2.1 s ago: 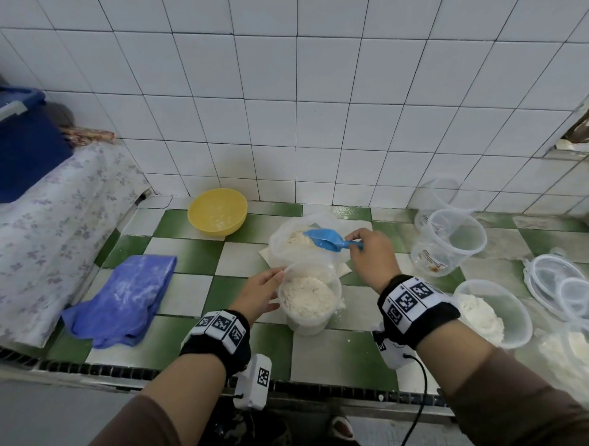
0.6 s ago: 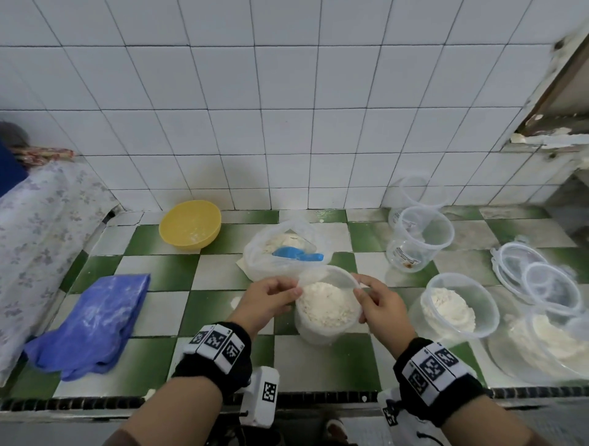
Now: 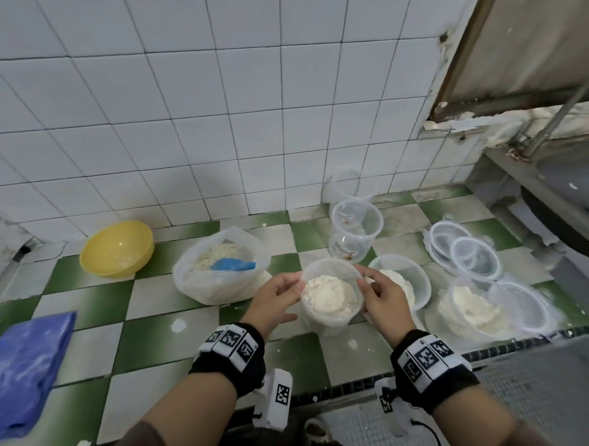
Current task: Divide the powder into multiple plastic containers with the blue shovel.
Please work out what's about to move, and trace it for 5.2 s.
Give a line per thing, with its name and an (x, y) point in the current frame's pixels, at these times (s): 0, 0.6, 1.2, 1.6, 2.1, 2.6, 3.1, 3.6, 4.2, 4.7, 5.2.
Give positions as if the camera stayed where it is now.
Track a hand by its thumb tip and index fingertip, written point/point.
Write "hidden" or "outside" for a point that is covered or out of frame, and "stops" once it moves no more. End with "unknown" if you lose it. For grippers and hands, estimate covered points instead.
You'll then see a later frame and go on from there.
blue plastic scoop: (232, 265) (232, 265) (232, 265) (232, 265) (232, 265) (232, 265) (232, 265) (232, 265) (232, 265) (232, 265) (244, 229)
clear plastic tub of powder: (329, 296) (372, 279) (379, 281) (376, 280) (373, 271) stops
clear round plastic tub: (354, 229) (354, 229) (354, 229) (354, 229) (355, 227) (356, 221) (313, 250) (243, 325) (227, 337) stops
white plastic bag of powder: (221, 267) (221, 267) (221, 267) (221, 267) (221, 267) (221, 267) (221, 267) (221, 267) (221, 267) (221, 267) (214, 253)
clear plastic tub of powder: (401, 283) (425, 260) (424, 252) (428, 259) stops
left hand: (303, 282)/(306, 279) (348, 269)/(347, 265) (355, 271)/(353, 267) (356, 271)/(352, 263) (355, 272)/(348, 266) (351, 266)/(345, 259) (282, 227)/(300, 225) (230, 299)/(240, 291) (191, 310)/(210, 306) (183, 259)/(195, 251) (147, 235)/(154, 227)
right hand: (359, 281)/(352, 270) (399, 262)/(395, 255) (404, 261)/(403, 254) (388, 224)/(389, 225) (374, 236)/(375, 230) (380, 234)/(381, 219) (349, 232)/(332, 222) (269, 294)/(248, 292) (250, 303)/(239, 302) (248, 243)/(236, 249) (259, 198)/(253, 210)

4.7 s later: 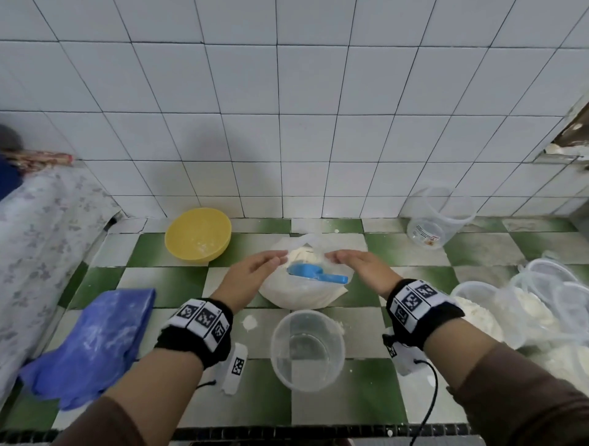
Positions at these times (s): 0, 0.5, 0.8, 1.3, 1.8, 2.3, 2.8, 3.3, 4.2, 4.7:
blue plastic scoop: (314, 272) (337, 239) (345, 245) (324, 256) (343, 248) (330, 269) (327, 259) (327, 259) (327, 259) (334, 257)
white plastic bag of powder: (305, 274) (300, 258) (304, 264) (307, 267) (308, 268) (305, 271) (306, 264) (308, 268) stops
left hand: (277, 262)/(288, 255) (244, 232)/(251, 224) (254, 239)/(261, 231) (288, 239)/(296, 249) (263, 251)/(266, 235) (261, 257)/(264, 243) (264, 249)/(275, 246) (278, 251)/(284, 250) (269, 264)/(268, 273) (257, 266)/(269, 264)
right hand: (339, 255)/(323, 258) (358, 209)/(347, 220) (361, 212)/(350, 224) (330, 230)/(325, 255) (369, 230)/(351, 243) (362, 228)/(356, 248) (358, 225)/(346, 247) (341, 246)/(334, 252) (345, 261)/(347, 260) (357, 262)/(361, 251)

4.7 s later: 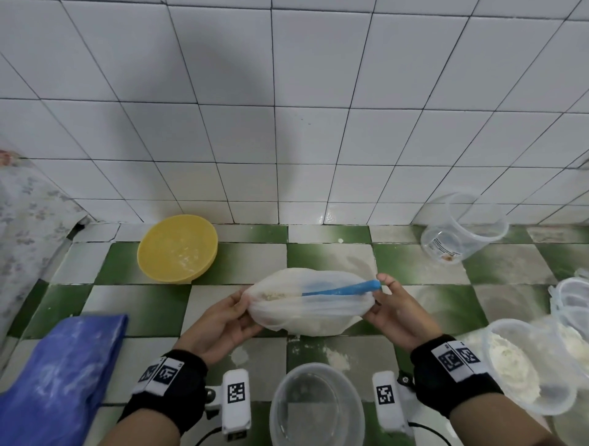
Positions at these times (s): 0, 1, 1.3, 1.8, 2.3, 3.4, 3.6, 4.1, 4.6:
blue plastic scoop: (342, 290) (342, 300) (336, 299) (336, 299) (336, 299) (344, 307) (337, 306) (328, 310) (328, 311)
white plastic bag of powder: (310, 302) (305, 301) (306, 300) (304, 302) (308, 303) (309, 318) stops
left hand: (248, 300)/(263, 292) (253, 292)/(259, 289) (259, 270)/(259, 269) (265, 277)/(262, 272) (268, 302)/(255, 276) (281, 355)/(258, 293) (283, 356)/(264, 296) (290, 357)/(272, 295) (292, 353)/(258, 293)
right hand: (369, 292)/(373, 279) (356, 282)/(356, 278) (350, 270)/(349, 269) (336, 274)/(340, 267) (355, 261)/(355, 271) (357, 304)/(361, 306) (352, 303)/(356, 310) (335, 311)/(343, 320) (337, 317)/(345, 325)

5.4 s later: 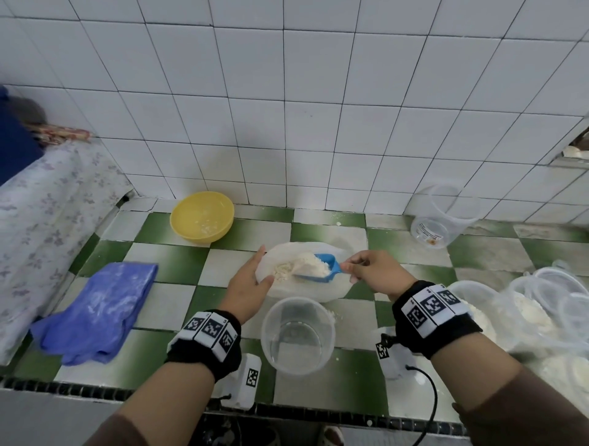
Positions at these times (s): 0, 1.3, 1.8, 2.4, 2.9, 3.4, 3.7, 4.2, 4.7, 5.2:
blue plastic scoop: (322, 268) (302, 326) (310, 321) (335, 268) (319, 256) (312, 264) (303, 269) (300, 271) (311, 267) (322, 276)
left hand: (271, 277)/(263, 246) (262, 276)/(255, 247) (261, 273)/(253, 246) (273, 263)/(262, 247) (270, 260)/(269, 255) (269, 258)/(265, 253) (268, 259)/(263, 253) (266, 254)/(258, 249) (262, 270)/(255, 259) (264, 280)/(257, 269)
right hand: (342, 265)/(343, 270) (324, 321)/(314, 320) (335, 313)/(322, 314) (355, 269)/(346, 264) (333, 256)/(320, 249) (326, 260)/(319, 262) (312, 264)/(308, 267) (308, 266)/(304, 268) (332, 264)/(326, 270) (354, 275)/(343, 280)

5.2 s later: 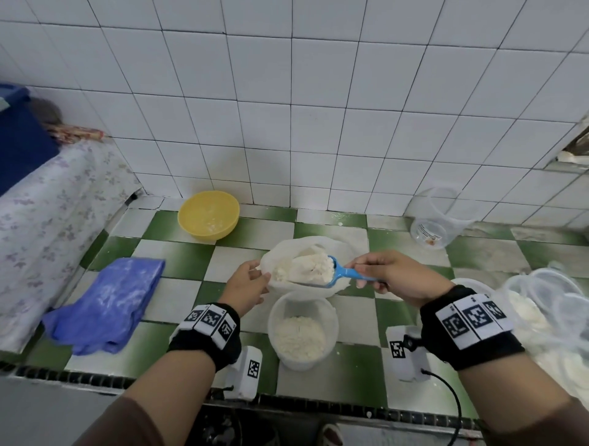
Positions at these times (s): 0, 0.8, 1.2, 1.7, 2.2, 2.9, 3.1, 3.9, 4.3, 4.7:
blue plastic scoop: (324, 271) (309, 315) (309, 320) (322, 287) (333, 265) (314, 270) (310, 269) (304, 269) (308, 269) (317, 259)
left hand: (269, 275)/(261, 265) (271, 280)/(261, 268) (270, 281)/(261, 268) (269, 275)/(259, 264) (272, 272)/(262, 260) (272, 263)/(258, 254) (273, 262)/(261, 252) (271, 259)/(263, 250) (269, 262)/(261, 252) (268, 269)/(261, 256)
right hand: (355, 270)/(345, 275) (333, 317)/(322, 315) (342, 316)/(322, 314) (360, 284)/(347, 283) (356, 266)/(348, 264) (328, 265)/(327, 272) (323, 266)/(322, 271) (315, 265)/(317, 273) (323, 265)/(323, 272) (341, 261)/(337, 264)

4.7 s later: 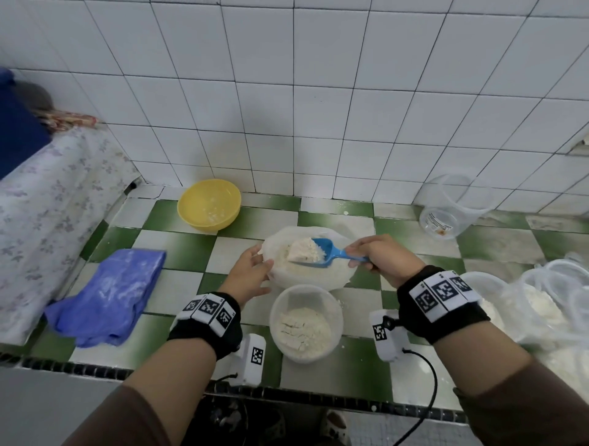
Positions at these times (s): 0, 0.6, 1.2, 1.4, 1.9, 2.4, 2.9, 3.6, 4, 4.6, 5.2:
blue plastic scoop: (321, 253) (325, 300) (314, 312) (314, 313) (321, 288) (336, 246) (328, 249) (317, 258) (308, 261) (309, 262) (323, 258)
left hand: (271, 263)/(264, 248) (269, 270)/(258, 255) (273, 272)/(261, 257) (274, 273)/(260, 257) (270, 268)/(258, 254) (273, 257)/(267, 247) (272, 254)/(267, 248) (274, 253)/(273, 247) (276, 254)/(275, 248) (276, 254)/(271, 246) (274, 267)/(264, 253)
right hand: (347, 255)/(343, 258) (355, 291)/(350, 296) (347, 308)/(333, 306) (351, 310)/(333, 307) (363, 278)/(350, 283) (355, 252)/(349, 246) (343, 249)/(337, 247) (331, 259)/(330, 261) (318, 256)/(319, 261) (323, 260)/(324, 267) (353, 256)/(348, 258)

